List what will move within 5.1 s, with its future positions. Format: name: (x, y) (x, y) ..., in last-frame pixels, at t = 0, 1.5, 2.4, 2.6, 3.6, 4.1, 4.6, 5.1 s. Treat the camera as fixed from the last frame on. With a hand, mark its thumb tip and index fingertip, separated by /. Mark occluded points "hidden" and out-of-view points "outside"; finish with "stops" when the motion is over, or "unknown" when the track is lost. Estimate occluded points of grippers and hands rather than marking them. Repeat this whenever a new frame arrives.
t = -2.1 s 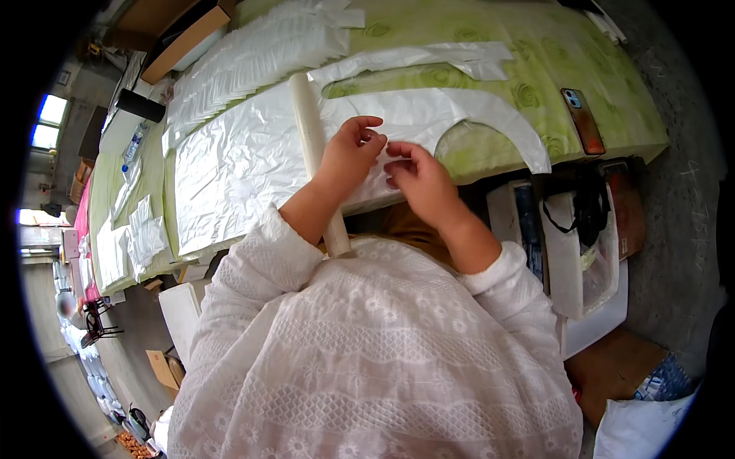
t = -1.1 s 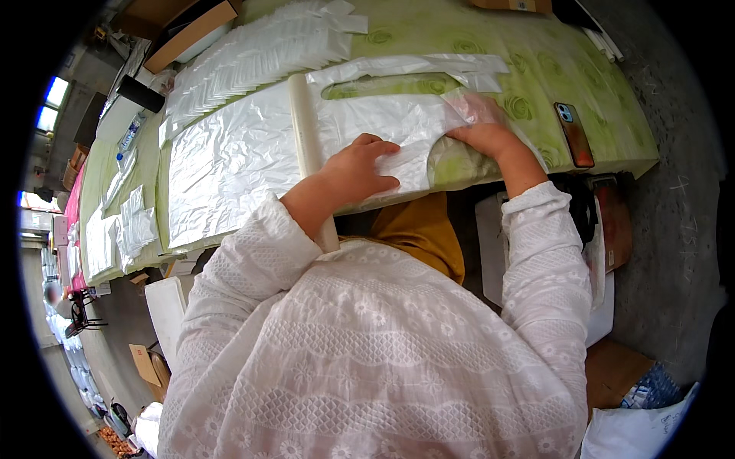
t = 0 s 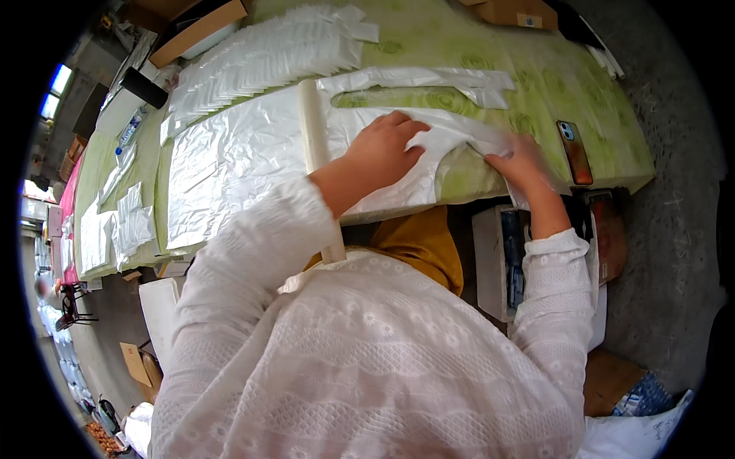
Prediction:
left hand: (419, 150)/(425, 127) (432, 164)/(425, 157) (434, 154)/(438, 135) (432, 157)/(438, 143) (431, 157)/(441, 140) (431, 153)/(439, 137) (429, 163)/(423, 159) (425, 164)/(427, 151)
right hand: (489, 157)/(503, 136) (441, 126)/(447, 127) (513, 145)/(524, 139) (468, 135)/(475, 131) (536, 113)/(548, 117) (512, 140)/(515, 138) (434, 129)/(435, 122) (424, 143)/(423, 124)

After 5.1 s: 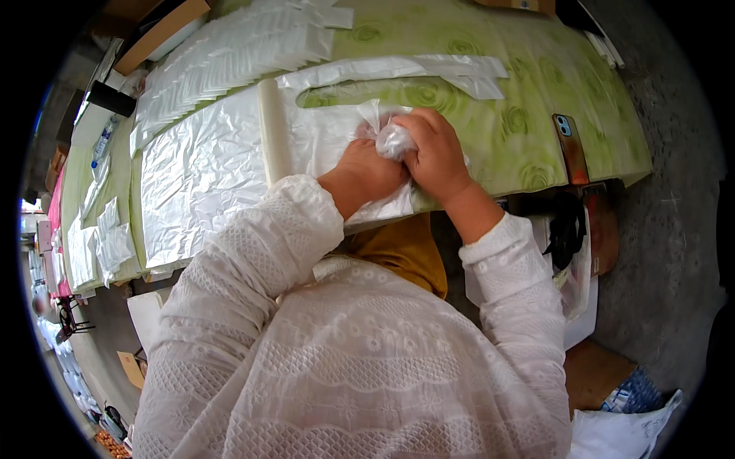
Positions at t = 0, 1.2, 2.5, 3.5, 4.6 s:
right hand: (402, 143)/(401, 123) (587, 119)/(592, 102) (471, 140)/(475, 133) (493, 156)/(501, 139) (511, 166)/(522, 161)

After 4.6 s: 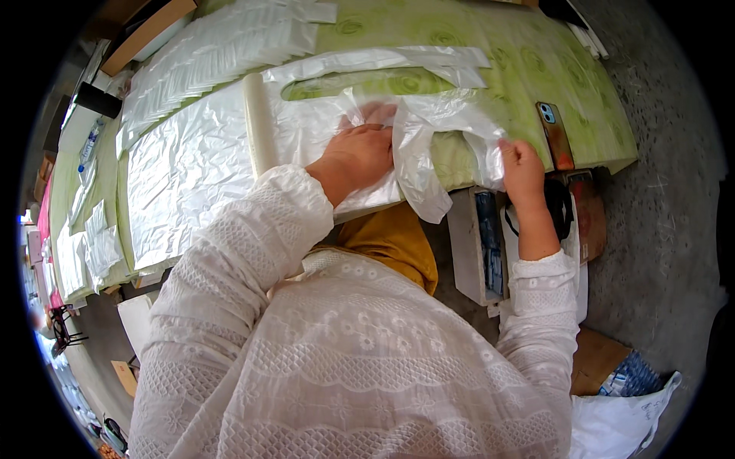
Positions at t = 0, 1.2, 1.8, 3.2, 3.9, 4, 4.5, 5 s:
left hand: (399, 148)/(399, 127) (397, 146)/(396, 129) (395, 153)/(396, 131) (395, 150)/(397, 121) stops
right hand: (495, 153)/(506, 148) (515, 162)/(527, 152) (424, 132)/(439, 139) (455, 146)/(469, 116) (514, 136)/(520, 122) (510, 133)/(516, 117) (500, 158)/(508, 151) (427, 199)/(424, 166)

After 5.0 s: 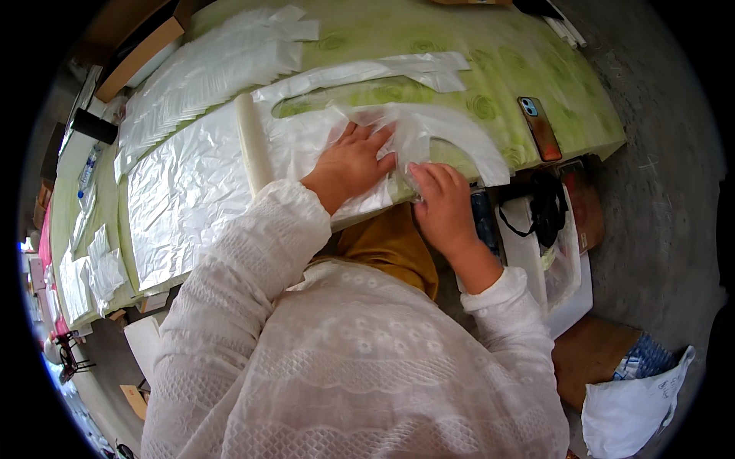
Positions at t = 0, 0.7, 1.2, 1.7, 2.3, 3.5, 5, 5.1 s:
thin white plastic apron: (284, 155) (282, 156) (280, 155) (283, 155) (246, 181) (246, 181) (252, 169) (252, 162)
left hand: (389, 157)/(387, 126) (393, 159)/(390, 128) (393, 158)/(391, 129) (397, 157)/(396, 123) (355, 116)/(344, 74) (251, 278)/(237, 244) (376, 143)/(388, 108) (369, 130)/(373, 89)
right hand: (419, 202)/(413, 170) (434, 135)/(431, 115) (389, 131)/(386, 108) (496, 137)/(508, 123) (437, 171)/(447, 148) (340, 204)/(338, 177) (342, 235)/(327, 220) (346, 237)/(333, 223)

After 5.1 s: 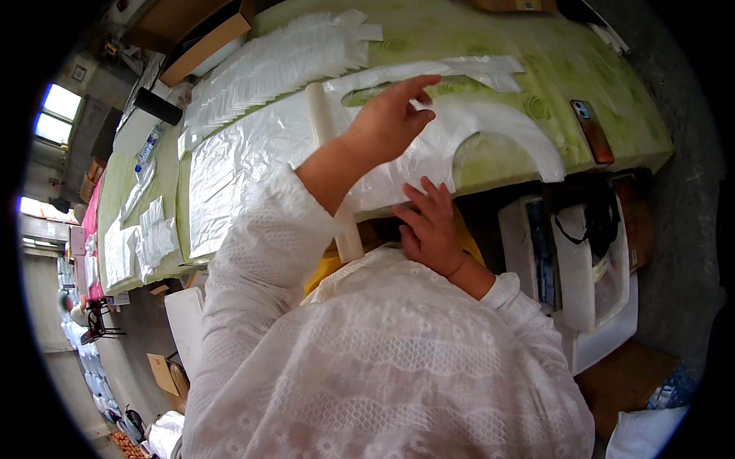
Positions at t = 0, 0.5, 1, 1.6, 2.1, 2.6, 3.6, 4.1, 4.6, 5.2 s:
cream rolling tube: (328, 164) (328, 164) (328, 164) (322, 169) (290, 182) (286, 185) (287, 187) (272, 186) (248, 190) (202, 202)
thin white plastic apron: (319, 147) (315, 139) (280, 165) (271, 167) (258, 173) (255, 175) (257, 176) (243, 178) (221, 181) (201, 192)
left hand: (434, 120)/(436, 83) (287, 81)/(294, 56) (224, 155)/(204, 142) (312, 180)/(310, 142) (299, 188)/(297, 168) (291, 195)/(292, 175) (291, 196)/(287, 171) (267, 185)/(277, 170) (257, 202)/(267, 194) (214, 221)/(190, 201)
right hand: (407, 224)/(395, 208) (422, 227)/(414, 213) (407, 229)/(394, 218) (329, 247)/(317, 229) (330, 166)/(318, 143) (405, 85)/(430, 68) (354, 148)/(358, 109) (271, 218)/(258, 212) (257, 261)/(249, 262) (300, 211)/(292, 208)

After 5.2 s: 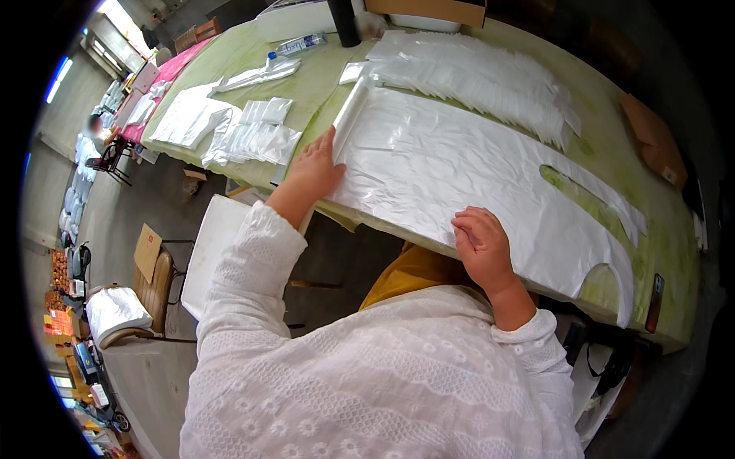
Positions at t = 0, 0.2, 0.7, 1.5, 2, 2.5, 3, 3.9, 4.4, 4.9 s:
cream rolling tube: (336, 138) (322, 140) (427, 167) (448, 199) (465, 195) (510, 162) (508, 169) stops
thin white plastic apron: (342, 129) (329, 131) (431, 140) (383, 104) (427, 190) (435, 194) (442, 204) (450, 188) (452, 187) (449, 230)
left hand: (342, 166)/(328, 128) (329, 158)/(315, 125) (430, 162)/(424, 140) (411, 132)/(387, 102) (430, 211)/(441, 197) (419, 267)/(427, 266) (398, 282)/(421, 252) (432, 203)/(431, 163) (455, 229)/(458, 176) (423, 253)/(452, 221)
right hand: (460, 231)/(457, 224) (463, 228)/(459, 220) (424, 253)/(431, 222) (508, 328)/(503, 292) (521, 271)/(522, 239) (537, 222)/(545, 197) (446, 250)/(437, 231) (458, 179)/(460, 186) (459, 194)/(469, 179) (475, 254)/(469, 225)

